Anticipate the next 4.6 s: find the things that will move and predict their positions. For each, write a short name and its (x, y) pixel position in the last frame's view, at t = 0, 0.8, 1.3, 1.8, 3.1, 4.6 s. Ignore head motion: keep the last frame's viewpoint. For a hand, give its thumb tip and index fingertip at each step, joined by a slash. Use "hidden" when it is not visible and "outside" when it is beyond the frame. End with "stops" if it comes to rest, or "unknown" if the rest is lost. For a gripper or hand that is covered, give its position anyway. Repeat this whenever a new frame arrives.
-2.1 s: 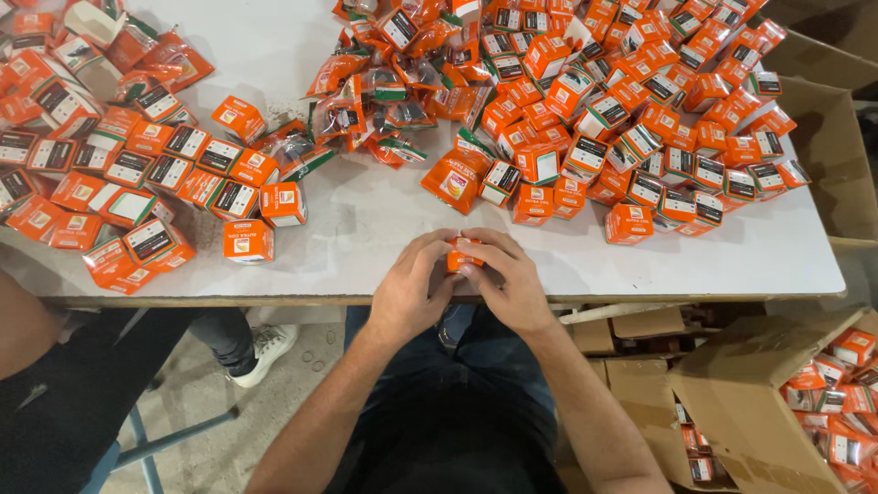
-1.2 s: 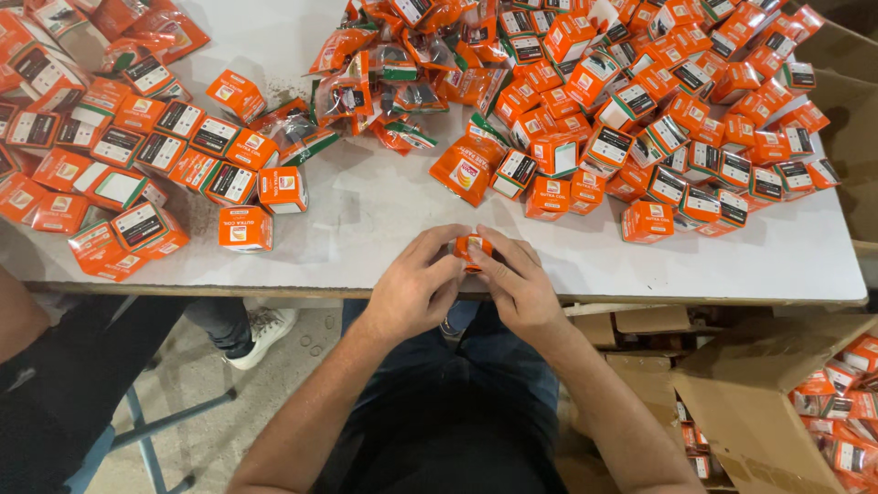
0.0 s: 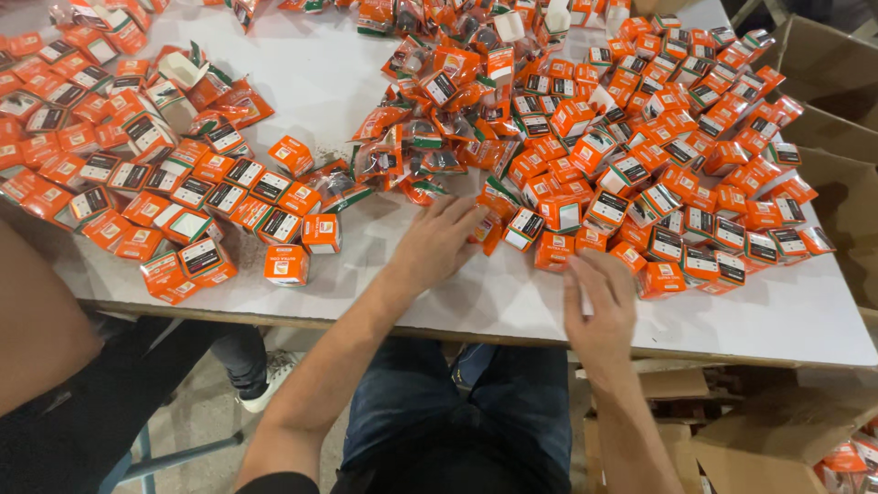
small orange carton: (590, 268) (624, 259) stops
small orange carton: hidden hidden hidden (514, 123) (470, 293) (482, 298)
orange and clear plastic pouch: (487, 224) (441, 286) (467, 294) (495, 303) (517, 295) (487, 307)
left hand: (475, 247)/(481, 216) (370, 135)/(368, 119) (504, 84)/(518, 66) (514, 110)/(519, 96) (472, 320)/(454, 286) (484, 323)/(480, 282)
right hand: (569, 278)/(573, 260) (440, 300)/(451, 277) (464, 301)/(466, 299) (473, 289)/(478, 285) (496, 282)/(503, 273) (490, 329)/(491, 292)

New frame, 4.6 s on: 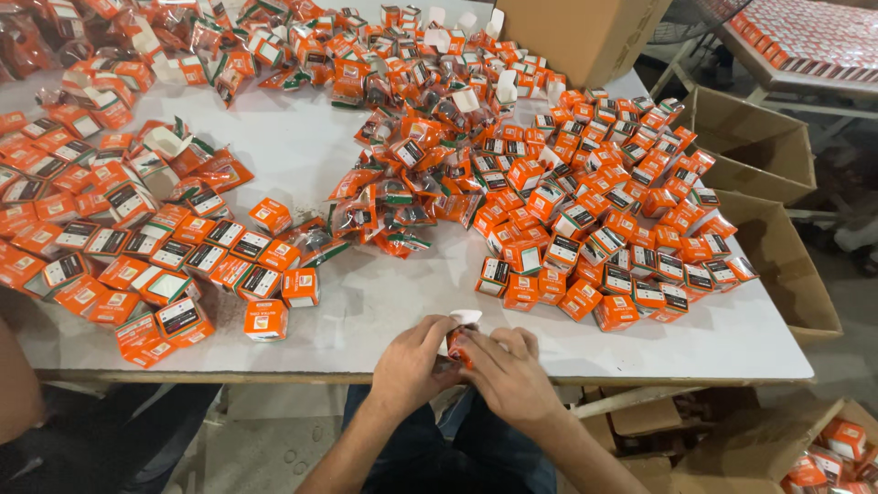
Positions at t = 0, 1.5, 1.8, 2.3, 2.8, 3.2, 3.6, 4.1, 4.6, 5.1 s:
small orange carton: (457, 343) (469, 341) (465, 340) (465, 340) (502, 350) (564, 314) stops
small orange carton: hidden hidden hidden hidden hidden hidden hidden hidden (465, 211) (467, 338)
orange and clear plastic pouch: (316, 240) (316, 240) (316, 240) (316, 240) (316, 240) (341, 217) (464, 315) (484, 336) (490, 336) (497, 336)
left hand: (460, 368)/(454, 327) (456, 365)/(449, 347) (453, 362)/(448, 331) (454, 362)/(455, 336) (412, 318)/(414, 287) (335, 231)/(322, 223) (456, 315)/(458, 317) (431, 149)/(421, 121) (457, 211)/(448, 162) (459, 363)/(460, 324)
right hand: (466, 373)/(465, 337) (474, 345)/(482, 326) (465, 357)/(469, 336) (464, 349)/(467, 336) (502, 366)/(506, 349) (563, 325)/(570, 312) (467, 331)/(462, 301) (471, 330)/(478, 327) (486, 323)/(477, 313) (479, 329)/(481, 311)

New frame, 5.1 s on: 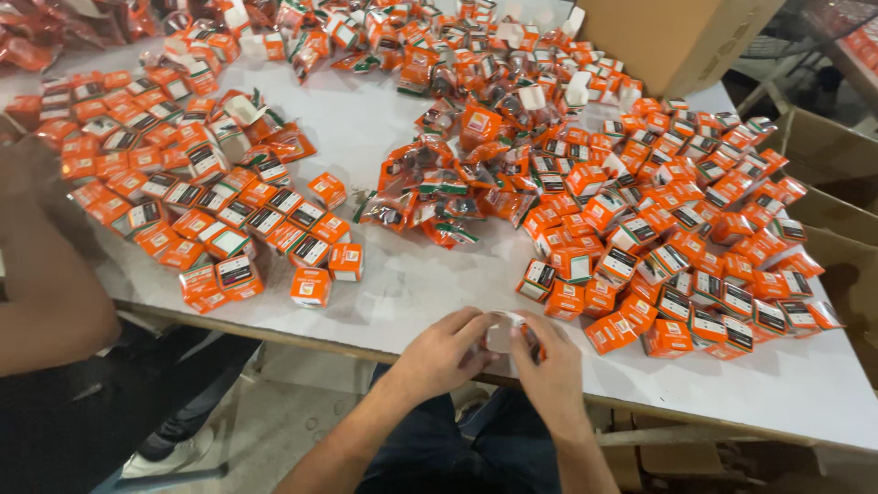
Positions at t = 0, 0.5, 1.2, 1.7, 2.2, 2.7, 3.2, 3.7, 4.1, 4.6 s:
orange and clear plastic pouch: (531, 340) (527, 341) (519, 342) (517, 333) (503, 337) (494, 335) (504, 330) hidden hidden hidden
left hand: (487, 361)/(495, 321) (482, 357)/(473, 329) (489, 364)/(491, 307) (495, 359)/(509, 306) (490, 363)/(491, 330) (497, 353)/(486, 314) (491, 352)/(495, 331) (488, 353)/(485, 330) (487, 357)/(479, 327) (484, 355)/(493, 335)
right hand: (513, 331)/(518, 313) (515, 323)/(518, 310) (513, 368)/(511, 334) (509, 335)/(525, 320) (510, 350)/(517, 327) (502, 352)/(501, 322) (498, 351)/(511, 312) (504, 344)/(523, 315) (503, 354)/(501, 327) (503, 354)/(500, 335)

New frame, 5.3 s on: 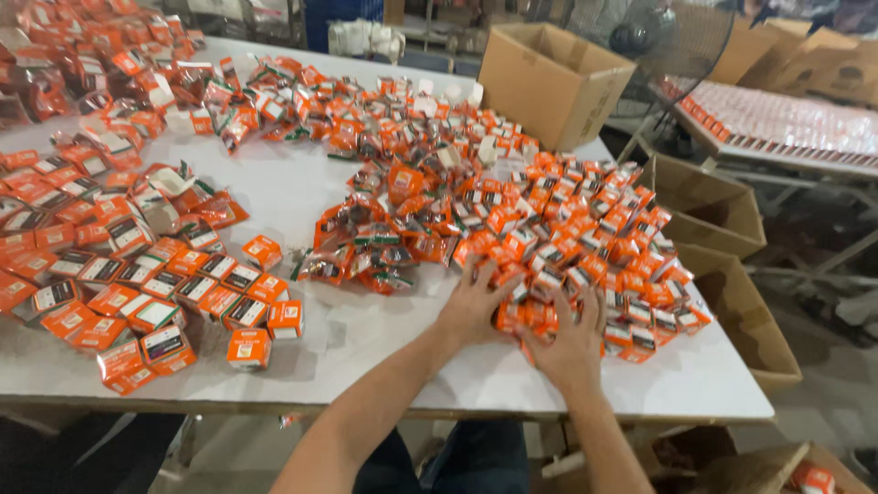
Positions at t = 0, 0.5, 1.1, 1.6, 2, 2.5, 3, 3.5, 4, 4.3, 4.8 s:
small orange carton: (532, 346) (554, 350) (580, 355) stops
small orange carton: hidden hidden hidden (449, 153) (474, 172) (469, 328) (439, 351) (438, 359) (435, 362) (435, 358) (441, 355)
orange and clear plastic pouch: hidden hidden (468, 330) (478, 386) (486, 395) (483, 347) (461, 362) (460, 355) (444, 359) (434, 364) (441, 360)
left hand: (513, 344)/(525, 273) (462, 262)/(469, 224) (467, 311)/(479, 287) (455, 167)/(449, 157) (475, 162)/(473, 158) (456, 334)/(457, 320) (441, 373)/(430, 346) (447, 383)/(440, 334) (447, 381)/(439, 342) (441, 381)/(433, 343) (438, 382)/(436, 358)
right hand: (520, 324)/(556, 285) (557, 318)/(576, 290) (463, 358)/(469, 311) (478, 384)/(476, 366) (491, 381)/(483, 366) (473, 338)/(484, 320) (458, 362)/(465, 336) (458, 376)/(453, 352) (446, 360)/(448, 342) (441, 374)/(445, 351) (454, 370)/(462, 339)

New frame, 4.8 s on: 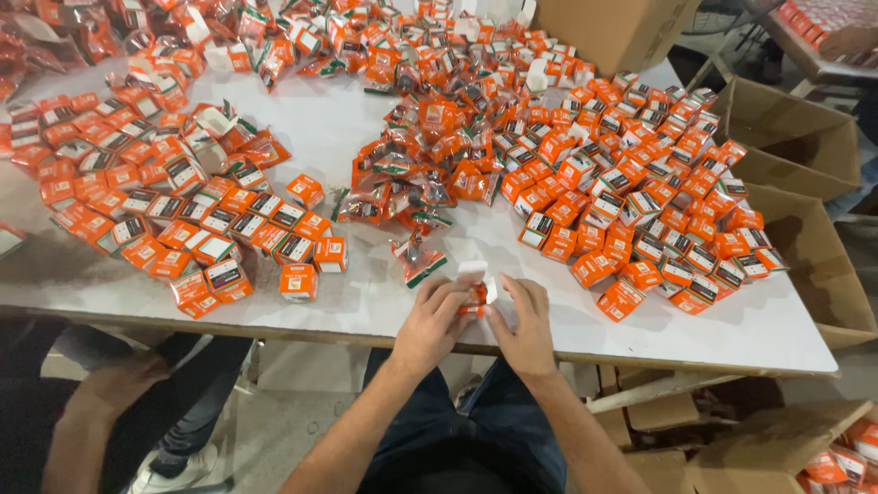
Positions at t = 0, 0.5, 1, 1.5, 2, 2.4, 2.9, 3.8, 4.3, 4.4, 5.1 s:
small orange carton: (475, 294) (475, 295) (475, 305) (476, 308) (476, 309) (501, 284) (533, 252) stops
small orange carton: hidden hidden hidden hidden hidden hidden (398, 276) (440, 249) (464, 310) (466, 308) (474, 301)
orange and clear plastic pouch: (420, 259) (420, 259) (420, 259) (420, 259) (420, 259) (420, 259) (432, 287) (486, 308) (490, 323) (493, 322) (499, 328)
left hand: (472, 318)/(469, 296) (472, 320)/(470, 299) (476, 322)/(464, 293) (475, 324)/(472, 295) (465, 333)/(472, 316) (461, 328)/(471, 302) (432, 308)/(426, 286) (433, 234)/(437, 219) (444, 304)/(437, 304) (443, 304)/(438, 301) (469, 326)/(471, 284)
right hand: (487, 308)/(496, 279) (482, 302)/(491, 275) (482, 308)/(481, 291) (481, 312)/(482, 297) (486, 336)/(479, 316) (482, 258)/(491, 233) (435, 308)/(432, 285) (466, 298)/(467, 275) (472, 310)/(474, 296) (480, 310)/(484, 293) (503, 345)/(504, 298)

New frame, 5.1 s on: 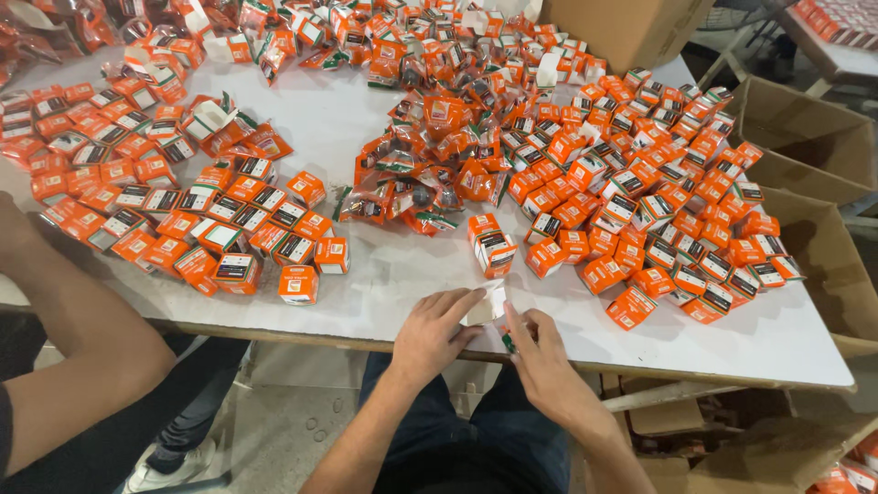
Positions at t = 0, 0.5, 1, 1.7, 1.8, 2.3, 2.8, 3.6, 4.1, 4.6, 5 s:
small orange carton: (481, 307) (481, 303) (479, 308) (485, 312) (483, 313) (478, 323) (476, 319) (590, 295) stops
small orange carton: hidden hidden hidden (178, 168) (178, 168) (178, 168) (178, 168) (359, 329) (407, 308) (455, 333) (487, 326)
orange and clear plastic pouch: (509, 339) (495, 301) (480, 314) (483, 316) hidden hidden hidden hidden hidden hidden hidden
orange and clear plastic pouch: hidden hidden hidden hidden hidden hidden hidden (424, 219) (450, 302) (497, 297) (513, 341)
orange and clear plastic pouch: hidden hidden hidden hidden hidden hidden hidden hidden (448, 278) (468, 265) (468, 265)
left hand: (477, 334)/(479, 291) (477, 330)/(473, 288) (476, 335)/(472, 300) (473, 338)/(475, 312) (471, 340)/(474, 316) (469, 339)/(463, 309) (468, 340)/(471, 319) (345, 330)/(361, 309) (397, 313)/(396, 282) (446, 323)/(444, 315) (473, 322)/(466, 309)
right hand: (511, 355)/(513, 306) (478, 327)/(479, 301) (487, 310)/(486, 299) (498, 328)/(504, 297) (492, 337)/(493, 308) (486, 339)/(482, 313) (486, 336)/(480, 322) (420, 253)/(422, 219) (465, 331)/(456, 304) (492, 292)/(494, 281) (497, 330)/(509, 307)

